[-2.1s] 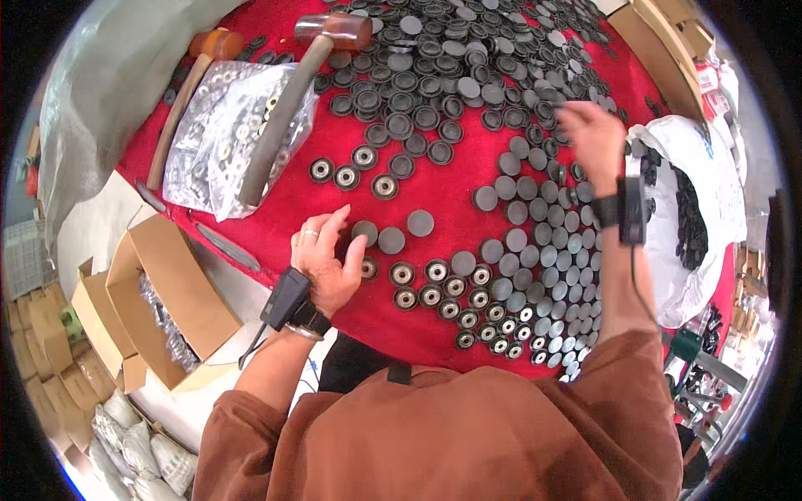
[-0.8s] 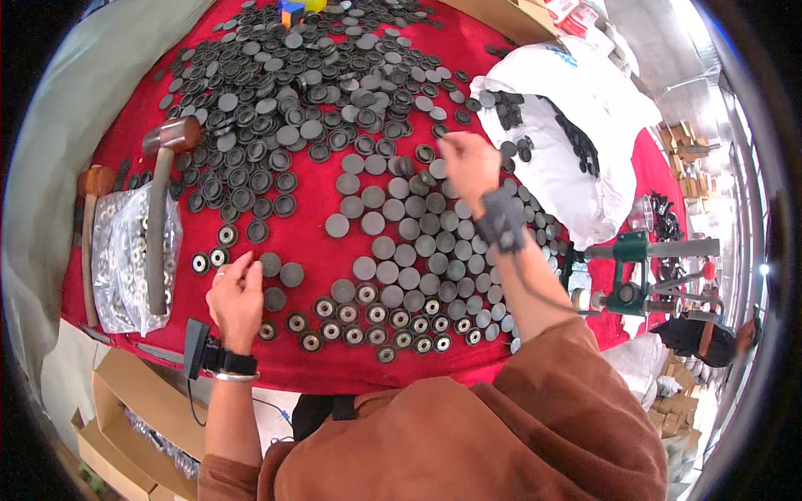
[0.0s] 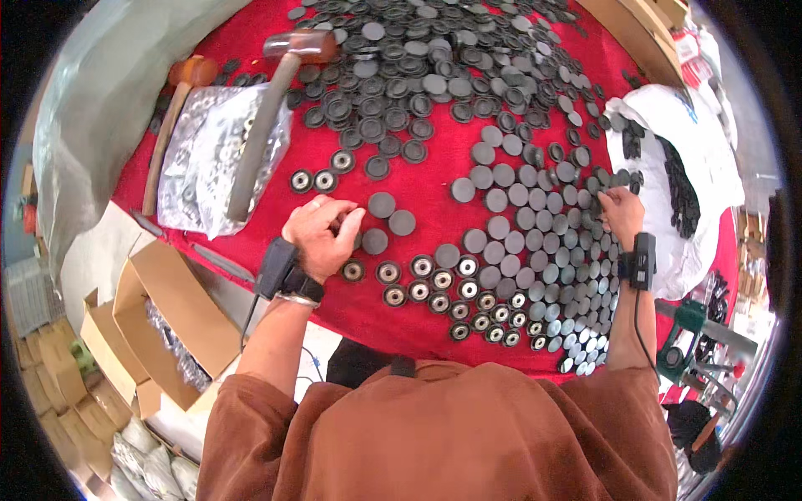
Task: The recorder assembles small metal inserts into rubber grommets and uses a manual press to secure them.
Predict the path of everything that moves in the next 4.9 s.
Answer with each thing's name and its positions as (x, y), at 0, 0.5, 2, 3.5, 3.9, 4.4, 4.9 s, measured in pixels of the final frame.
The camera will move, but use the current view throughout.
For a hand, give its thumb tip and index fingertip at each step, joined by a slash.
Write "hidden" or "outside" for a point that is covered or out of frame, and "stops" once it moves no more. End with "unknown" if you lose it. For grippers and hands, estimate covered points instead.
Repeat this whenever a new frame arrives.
gray round rubber cap: hidden hidden (564, 169) (290, 177) (294, 176) (335, 200) (335, 200)
grommet with metal insert: (325, 180) (324, 179) (333, 203) hidden hidden hidden hidden
left hand: (358, 212)/(352, 209) (334, 189)/(320, 171) (329, 211)/(325, 195) (296, 180)/(294, 172) (297, 173)/(295, 170) (320, 186)/(315, 181) (296, 164)/(289, 173)
right hand: (597, 196)/(604, 199) (599, 197)/(606, 192) (552, 178)/(557, 170) (316, 195)/(307, 181) (314, 198)/(316, 186) (369, 197)/(367, 186) (624, 186)/(617, 197)

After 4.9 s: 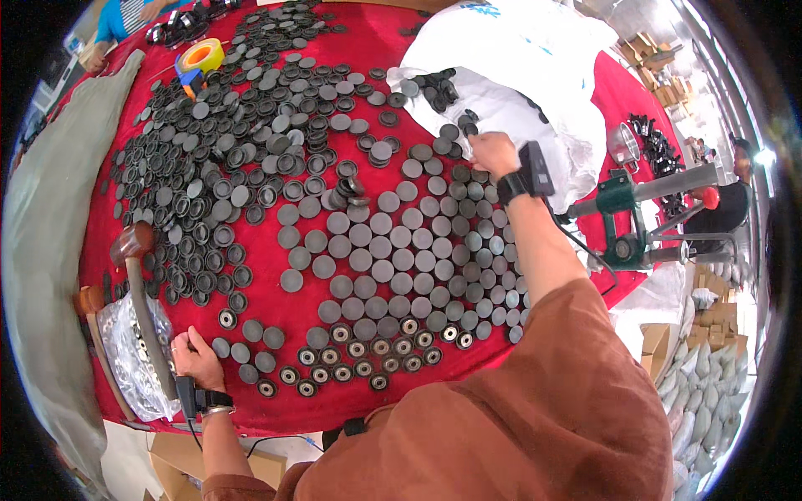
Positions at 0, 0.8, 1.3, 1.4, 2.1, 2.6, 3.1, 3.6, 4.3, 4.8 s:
gray round rubber cap: hidden hidden (298, 159) (291, 166) (239, 220) (227, 297) (222, 320) stops
right hand: (464, 135)/(467, 149) (342, 126)/(352, 120) (309, 149)/(308, 147) (303, 157)/(300, 158) (251, 204)/(245, 210) (232, 289)/(229, 277) (252, 329)/(234, 316) (254, 302)/(234, 292) (286, 212)/(288, 188) (352, 175)/(361, 151)

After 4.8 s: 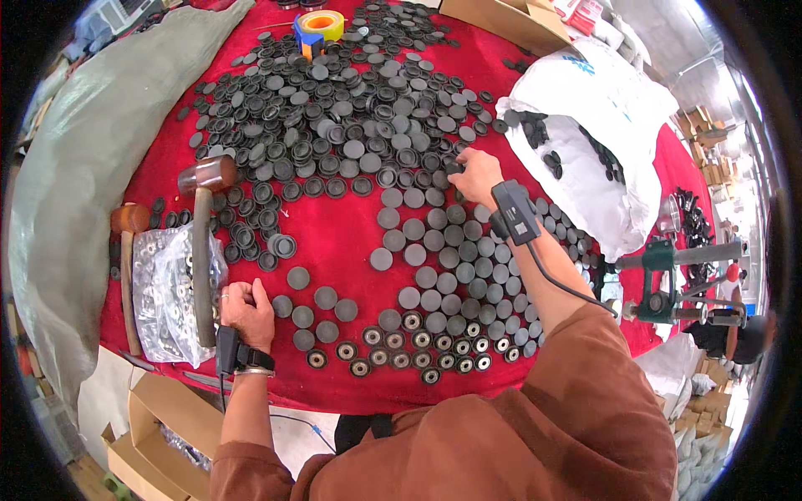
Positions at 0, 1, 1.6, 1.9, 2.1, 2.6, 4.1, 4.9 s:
black rubber disc: hidden (351, 122) (408, 172) (595, 258) (607, 273) hidden hidden hidden
left hand: (256, 281)/(252, 293) (258, 283)/(253, 296) (261, 278)/(257, 292) (258, 282)/(251, 293) (255, 284)/(248, 296) (254, 284)/(248, 296) (243, 280)/(235, 293) (229, 273)/(226, 277)
right hand: (448, 180)/(459, 161) (338, 133)/(344, 117) (409, 165)/(412, 175) (592, 253)/(595, 258) (605, 277)/(615, 277) (478, 159)/(488, 157) (547, 232)/(558, 223) (581, 272)/(588, 269)

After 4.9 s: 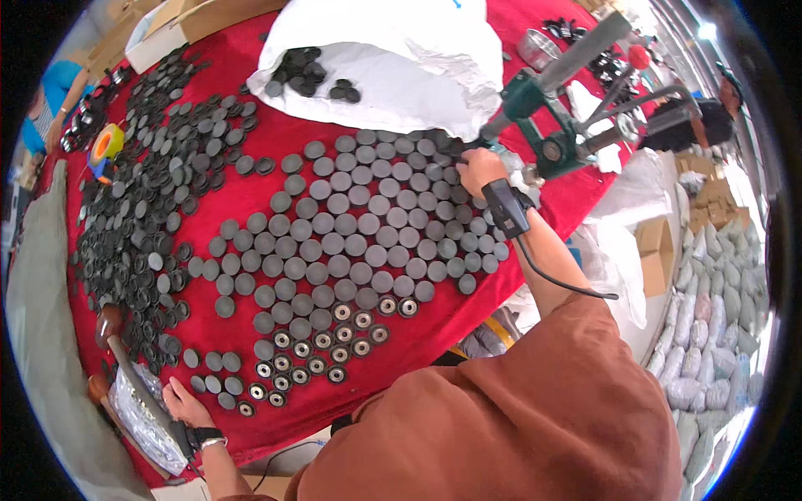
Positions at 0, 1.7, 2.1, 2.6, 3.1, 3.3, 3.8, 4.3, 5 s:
white woven sack: (386, 63) (386, 53) (383, 44) stops
left hand: (170, 377)/(174, 380) (388, 381)/(377, 380) outside outside/(573, 494) outside/(623, 500) (615, 481)/(606, 471) (503, 396)/(492, 401) (437, 344)/(428, 355) (446, 330)/(439, 347)
right hand: (460, 169)/(469, 160) (440, 107)/(433, 91) (445, 233)/(438, 221) (540, 277)/(539, 270) (556, 210)/(559, 205) (558, 215)/(561, 213) (551, 207)/(556, 203) (544, 215)/(550, 198) (551, 212)/(555, 186)

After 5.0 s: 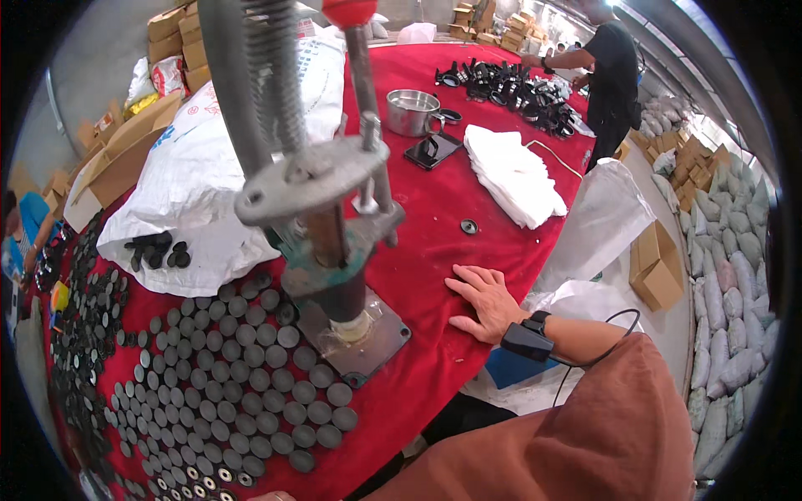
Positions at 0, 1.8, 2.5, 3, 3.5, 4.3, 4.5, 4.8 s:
left hand: (302, 498)/outside outside outside outside (433, 454)/(424, 454) (423, 460)/(422, 459) (418, 437)/(416, 435) (415, 421)/(413, 419)
right hand: (453, 318)/(450, 280) (466, 333)/(450, 314) (466, 321)/(450, 296) (456, 323)/(440, 315) (458, 334)/(445, 327) (456, 365)/(449, 339) (454, 359)/(447, 340) (442, 368)/(441, 345)

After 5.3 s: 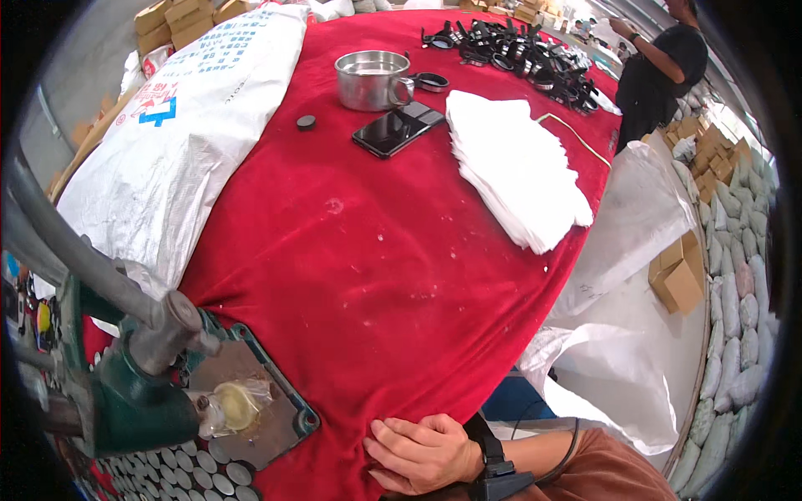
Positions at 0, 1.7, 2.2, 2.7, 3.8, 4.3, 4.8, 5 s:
black rubber disc: hidden hidden hidden hidden (168, 334) (179, 342) (200, 324) (200, 324)

